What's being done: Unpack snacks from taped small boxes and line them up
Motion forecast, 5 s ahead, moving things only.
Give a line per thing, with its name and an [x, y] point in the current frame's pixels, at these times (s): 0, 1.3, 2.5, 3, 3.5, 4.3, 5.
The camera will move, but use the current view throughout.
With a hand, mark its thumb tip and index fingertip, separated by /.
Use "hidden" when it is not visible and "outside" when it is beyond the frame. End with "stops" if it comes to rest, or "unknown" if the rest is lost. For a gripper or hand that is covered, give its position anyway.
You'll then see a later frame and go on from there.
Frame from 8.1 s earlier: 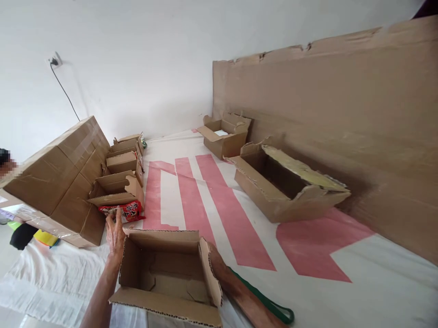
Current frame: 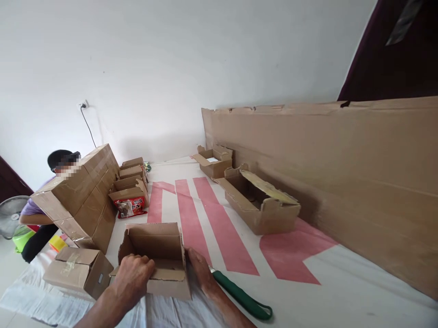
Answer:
empty small cardboard box: [156, 258] [126, 213] [125, 219] stops
small taped cardboard box: [79, 272] [79, 272] [79, 272] [84, 279] [120, 277] [147, 277] [148, 277]
green utility knife: [240, 294] [240, 294] [240, 294] [240, 294] [240, 294] [240, 294] [227, 287]
left hand: [144, 273]/[149, 277] [117, 219]/[123, 219] [174, 318]/[175, 310] [60, 265]/[55, 267] [99, 273]/[93, 266] [112, 280]/[115, 282] [114, 277]/[120, 272]
right hand: [187, 246]/[175, 251] [184, 247]/[174, 249] [180, 263]/[176, 260] [179, 273]/[175, 271] [172, 265]/[170, 260] [178, 266]/[170, 260] [231, 292]/[238, 294]

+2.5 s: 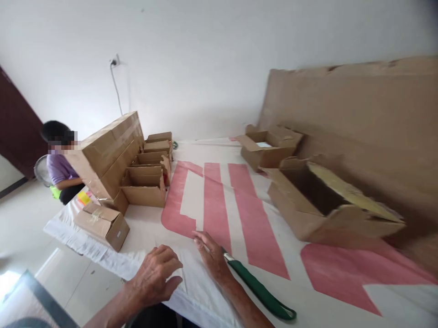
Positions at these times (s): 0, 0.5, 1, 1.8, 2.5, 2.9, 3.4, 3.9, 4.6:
small taped cardboard box: [102, 225] [103, 229] [133, 235] [160, 242] stops
green utility knife: [259, 288] [259, 288] [259, 288] [259, 288] [242, 270] [177, 233] [162, 228] [155, 227] hidden
left hand: [182, 280]/[185, 274] [84, 215]/[80, 216] [116, 228]/[111, 221] [128, 237]/[129, 238] [130, 235]/[134, 232] [131, 237]/[135, 233] [131, 238]/[136, 232] [134, 238]/[135, 234] [131, 235]/[135, 231]
right hand: [195, 238]/[189, 234] [191, 246]/[186, 243] [185, 238]/[183, 233] [192, 240]/[184, 233] [243, 275]/[250, 278] [178, 234]/[178, 235] [158, 230]/[159, 236] [152, 227]/[162, 231] unknown

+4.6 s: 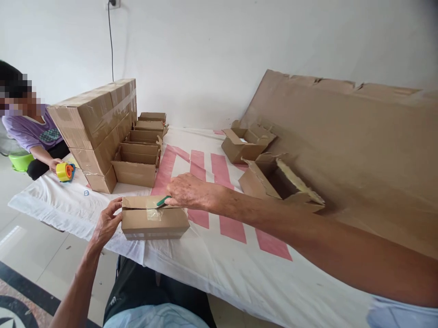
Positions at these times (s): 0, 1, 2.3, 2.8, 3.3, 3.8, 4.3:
small taped cardboard box: [154, 218] [154, 216] [156, 214] [154, 214] [155, 212] [136, 205] [135, 217]
white Super Meal snack packet: hidden [153, 205] [155, 209] [154, 212] [151, 211] [141, 201] hidden
left hand: [128, 210]/[129, 207] [128, 211]/[129, 203] [142, 225]/[131, 190] [146, 221]/[131, 192] [132, 213]/[129, 192] [105, 200]/[102, 193] [106, 203]/[98, 194]

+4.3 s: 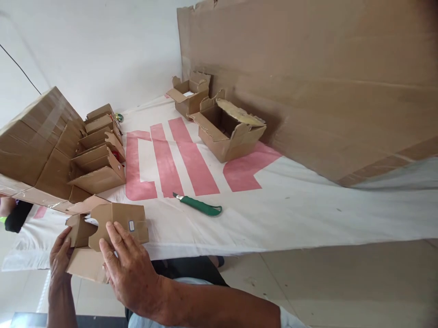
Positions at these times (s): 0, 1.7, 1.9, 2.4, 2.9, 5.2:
small taped cardboard box: [106, 235] [130, 223] [126, 225] [126, 225] [127, 227] [108, 244]
white Super Meal snack packet: hidden [125, 224] [121, 228] [122, 226] [125, 225] [77, 193]
left hand: [76, 236]/[71, 229] [89, 236]/[90, 232] [88, 236]/[96, 236] [116, 253]/[99, 214] unknown
right hand: [105, 263]/[99, 240] [156, 209]/[162, 192] [151, 211]/[155, 188] [150, 212]/[140, 202] [148, 213]/[138, 205] [91, 187]/[88, 192]

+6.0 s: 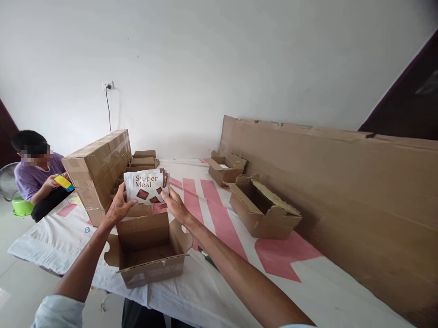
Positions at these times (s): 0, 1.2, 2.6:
white Super Meal snack packet: [146, 186] [148, 193] [174, 223]
left hand: [139, 201]/[131, 181] [140, 206]/[135, 195] [150, 221]/[154, 227]
right hand: [159, 191]/[157, 190] [158, 196]/[158, 196] [179, 227]/[182, 225]

